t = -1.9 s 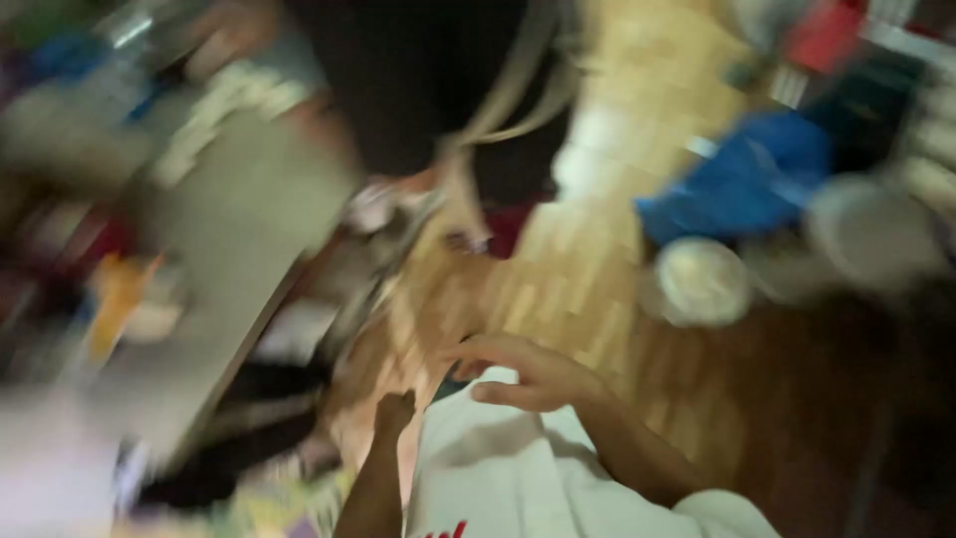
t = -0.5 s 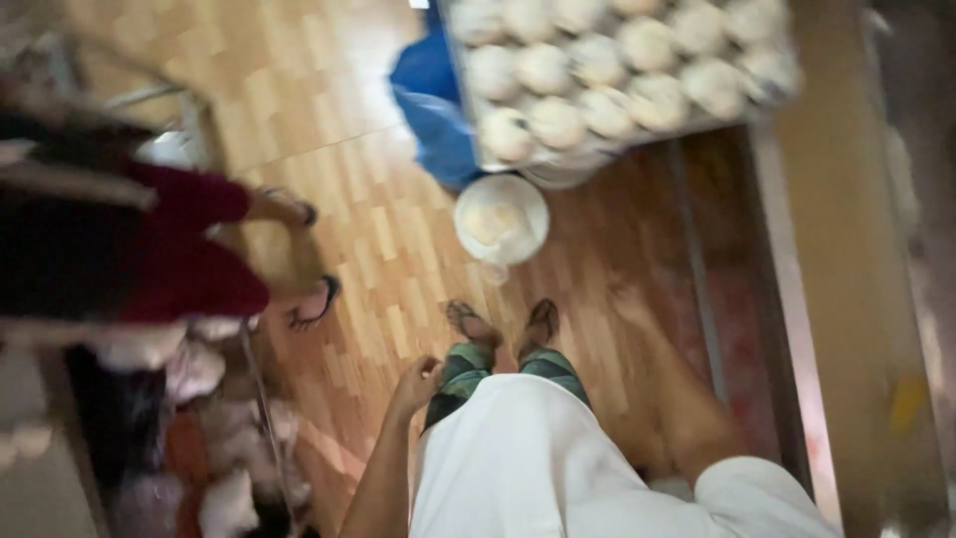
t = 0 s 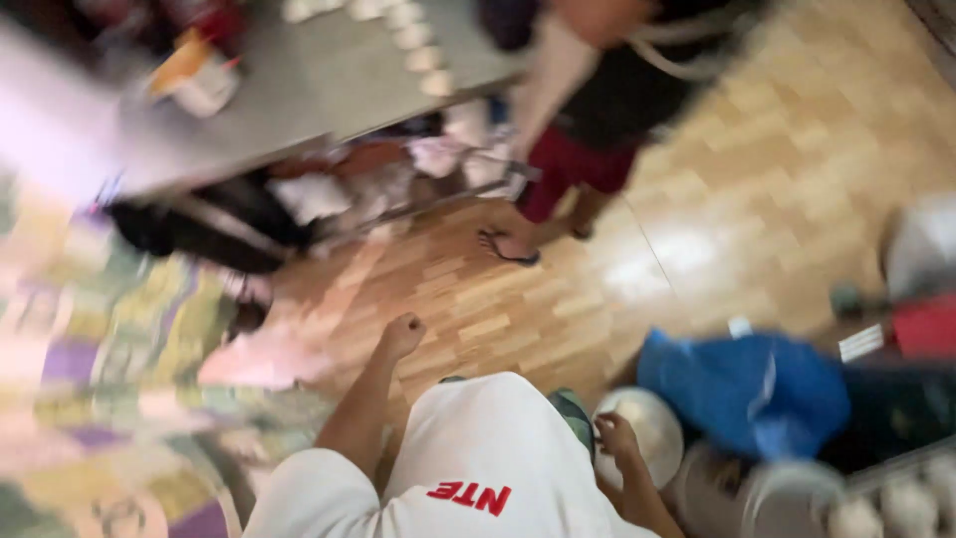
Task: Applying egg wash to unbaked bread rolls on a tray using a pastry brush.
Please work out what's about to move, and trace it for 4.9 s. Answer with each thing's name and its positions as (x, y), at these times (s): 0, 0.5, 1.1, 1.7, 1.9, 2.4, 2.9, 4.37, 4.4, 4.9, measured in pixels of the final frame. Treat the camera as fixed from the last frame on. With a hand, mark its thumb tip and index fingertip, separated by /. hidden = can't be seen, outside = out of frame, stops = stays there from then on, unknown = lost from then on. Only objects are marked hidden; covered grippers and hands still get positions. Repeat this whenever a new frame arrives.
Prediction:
small white plastic tub of egg wash: (197, 76) (197, 76) (197, 76) (186, 70) (187, 85) (235, 144) (327, 283) (438, 275) (437, 279) (455, 376)
yellow pastry brush with black tip: hidden (189, 41) (189, 41) (183, 48) (186, 61) (234, 139) (321, 296) hidden hidden (417, 401)
left hand: (423, 323)/(422, 329) (360, 386)/(361, 396) (247, 246)/(254, 251) (205, 105)/(175, 75) (200, 112)/(175, 83) (243, 169)/(240, 128) (329, 300)/(336, 260) (434, 298)/(453, 242) (435, 299)/(452, 239) (435, 390)/(474, 345)
right hand: (595, 416)/(593, 415) (473, 266)/(471, 265) (242, 71)/(233, 44) (229, 84)/(224, 68) (224, 95)/(217, 78) (290, 116)/(294, 110) (373, 303)/(382, 290) (404, 339)/(402, 340) (412, 344)/(403, 346) (441, 423)/(455, 415)

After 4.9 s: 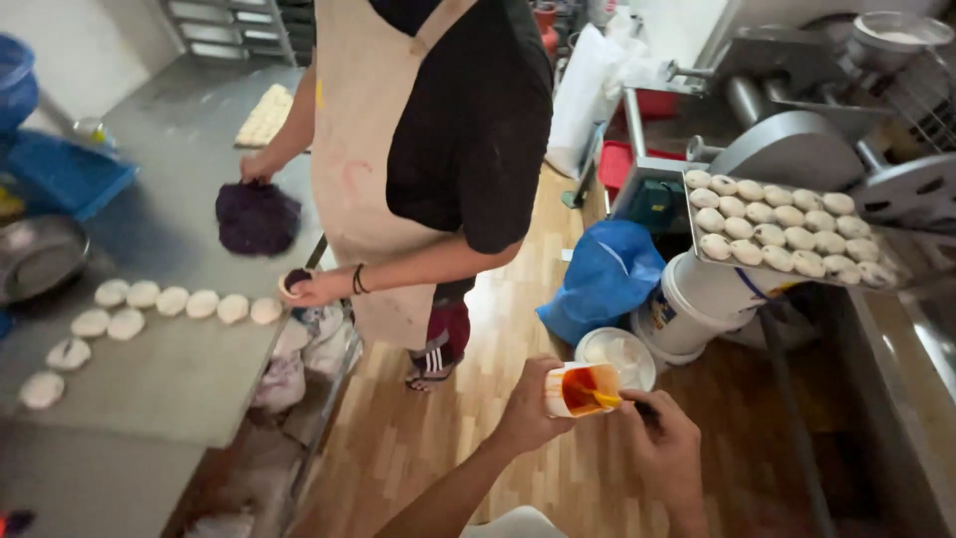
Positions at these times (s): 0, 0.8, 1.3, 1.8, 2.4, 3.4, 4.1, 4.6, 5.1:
small white plastic tub of egg wash: (583, 390) (603, 417) (552, 394) (541, 373) (523, 363) (574, 391) (794, 377) (844, 334) (796, 284)
yellow pastry brush with black tip: (611, 400) (645, 407) (571, 388) (552, 373) (542, 355) (605, 388) (813, 387) (918, 344) (819, 302)
left hand: (580, 421)/(563, 367) (605, 440)/(573, 404) (562, 418)/(521, 384) (550, 395)/(514, 365) (525, 394)/(499, 354) (585, 416)/(552, 376) (800, 401)/(753, 357) (842, 363)/(806, 319) (793, 310)/(769, 274)
right hand: (622, 407)/(619, 395) (670, 402)/(686, 360) (606, 235)/(618, 234) (590, 260)/(596, 290) (652, 396)/(655, 371) (653, 368)/(665, 351) (804, 386)/(790, 377) (881, 361)/(888, 355) (808, 302)/(806, 304)

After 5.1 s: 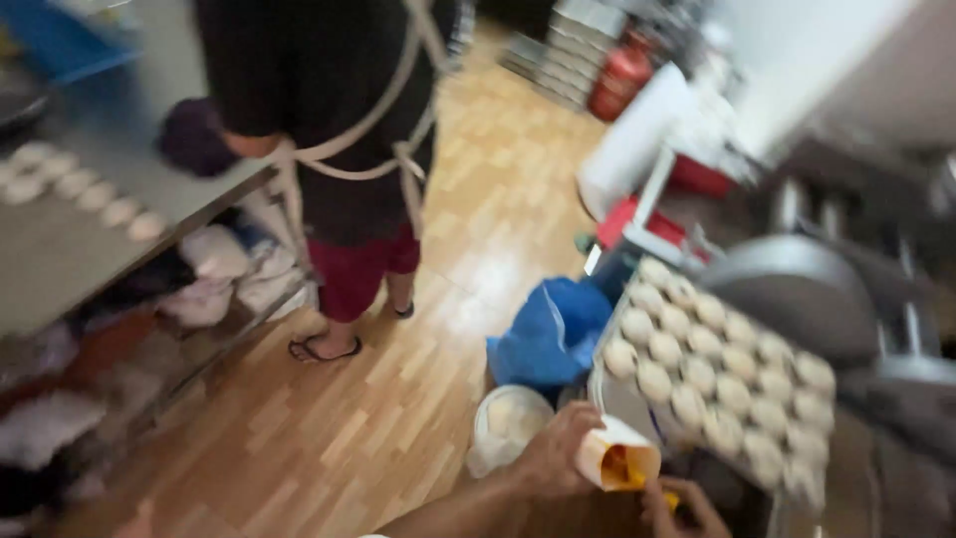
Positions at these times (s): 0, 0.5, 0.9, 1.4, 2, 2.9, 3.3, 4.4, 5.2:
small white plastic tub of egg wash: (618, 456) (614, 364) (690, 328) (693, 320) (686, 315) (673, 321) (671, 320) (572, 282) (550, 325)
yellow pastry brush with black tip: (651, 489) (670, 383) (782, 354) (789, 351) (759, 389) (760, 346) (755, 356) (752, 448) (682, 397)
left hand: (609, 483)/(604, 426) (607, 388)/(587, 336) (693, 354)/(670, 307) (686, 343)/(680, 297) (670, 335)/(679, 289) (660, 342)/(664, 297) (662, 340)/(663, 296) (577, 308)/(563, 262) (562, 351)/(532, 315)
right hand: (653, 480)/(653, 482) (670, 375)/(687, 398) (780, 338)/(801, 353) (784, 335)/(804, 352) (772, 381)/(776, 396) (746, 348)/(753, 339) (751, 354)/(757, 351) (765, 441)/(771, 455) (668, 400)/(671, 399)

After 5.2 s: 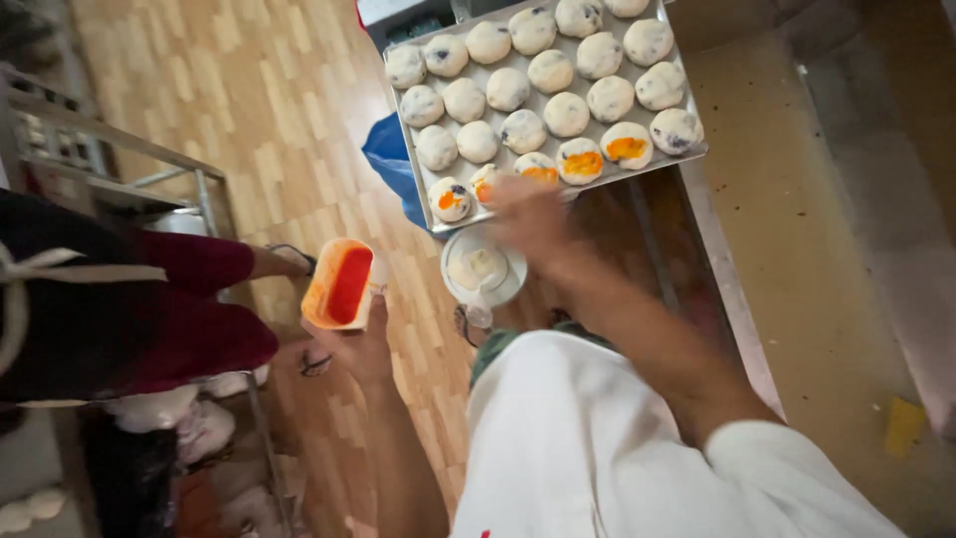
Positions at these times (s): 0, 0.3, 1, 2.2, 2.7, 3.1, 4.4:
small white plastic tub of egg wash: (342, 285) (371, 330) (333, 347) (311, 366) (318, 327) (324, 341) (317, 364)
yellow pastry brush with black tip: (515, 194) (476, 199) (401, 204) (697, 102) (545, 185) (747, 128) hidden
left hand: (375, 294)/(320, 296) (401, 336)/(350, 344) (367, 357)/(299, 360) (340, 371)/(284, 378) (349, 336)/(293, 339) (355, 349)/(295, 351) (351, 368)/(283, 381)
right hand: (507, 210)/(507, 207) (465, 201)/(458, 207) (398, 199)/(410, 207) (712, 70)/(713, 67) (535, 177)/(545, 189) (750, 112)/(750, 123) (540, 130)/(544, 136)

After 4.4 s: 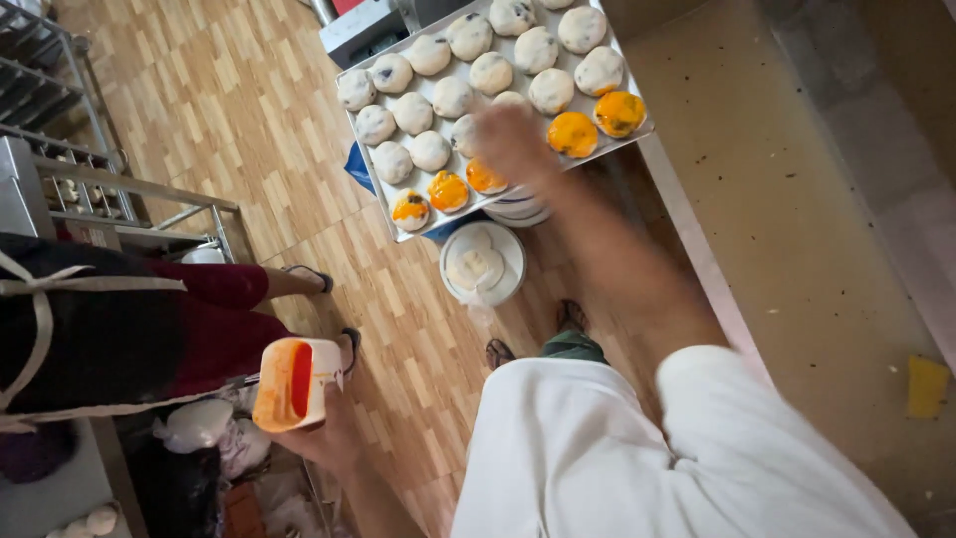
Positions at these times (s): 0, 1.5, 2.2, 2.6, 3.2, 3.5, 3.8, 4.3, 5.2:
small white plastic tub of egg wash: (296, 384) (262, 391) (254, 398) (258, 404) (260, 392) (272, 368) (270, 389) (275, 381) (277, 398)
yellow pastry brush with black tip: hidden (417, 224) (363, 202) (385, 207) (419, 215) (434, 218) (660, 141) (636, 128) hidden
left hand: (328, 385)/(267, 403) (292, 391)/(231, 402) (283, 404)/(229, 412) (285, 408)/(238, 416) (287, 400)/(239, 404) (305, 372)/(246, 378) (298, 391)/(247, 400) (302, 384)/(252, 392) (307, 400)/(259, 416)
right hand: (489, 136)/(493, 141) (416, 214)/(410, 214) (354, 184)/(362, 192) (397, 174)/(400, 184) (540, 124)/(539, 127) (415, 206)/(418, 214) (661, 118)/(662, 138) (620, 116)/(628, 118) (599, 84)/(597, 97)

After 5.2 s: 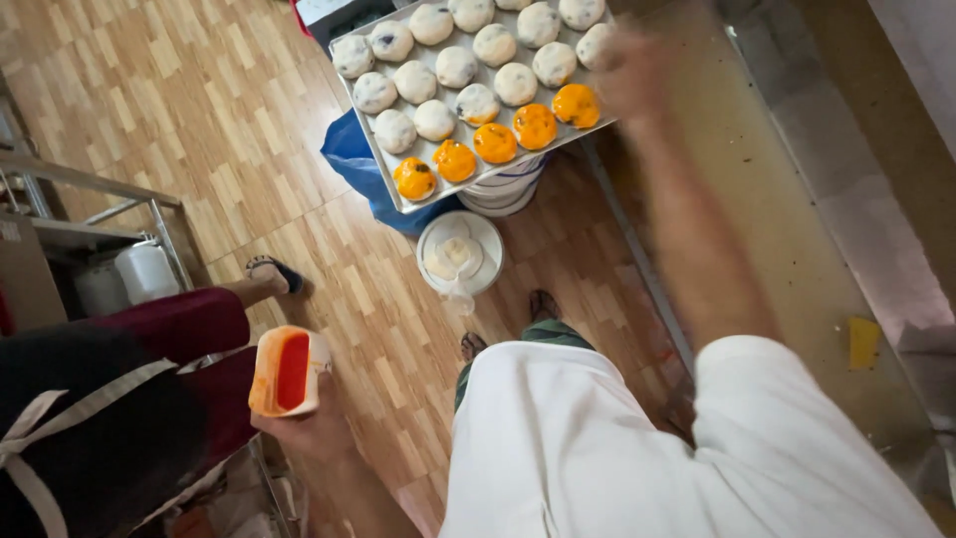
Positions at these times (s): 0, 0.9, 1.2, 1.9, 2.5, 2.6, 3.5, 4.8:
small white plastic tub of egg wash: (288, 372) (298, 357) (304, 357) (349, 326) (321, 376) (318, 348) (313, 243) (378, 158)
yellow pastry brush with black tip: hidden hidden hidden (487, 139) hidden hidden hidden (466, 111)
left hand: (323, 373)/(267, 393) (331, 360)/(274, 376) (338, 359)/(286, 375) (385, 330)/(323, 346) (358, 372)/(305, 399) (355, 346)/(297, 368) (347, 252)/(286, 246) (398, 184)/(341, 156)
right hand: (609, 58)/(608, 70) (504, 126)/(505, 141) (414, 170)/(422, 170) (467, 129)/(482, 142) (607, 13)/(610, 19) (514, 84)/(508, 79) (431, 141)/(441, 142) (452, 96)/(476, 112)

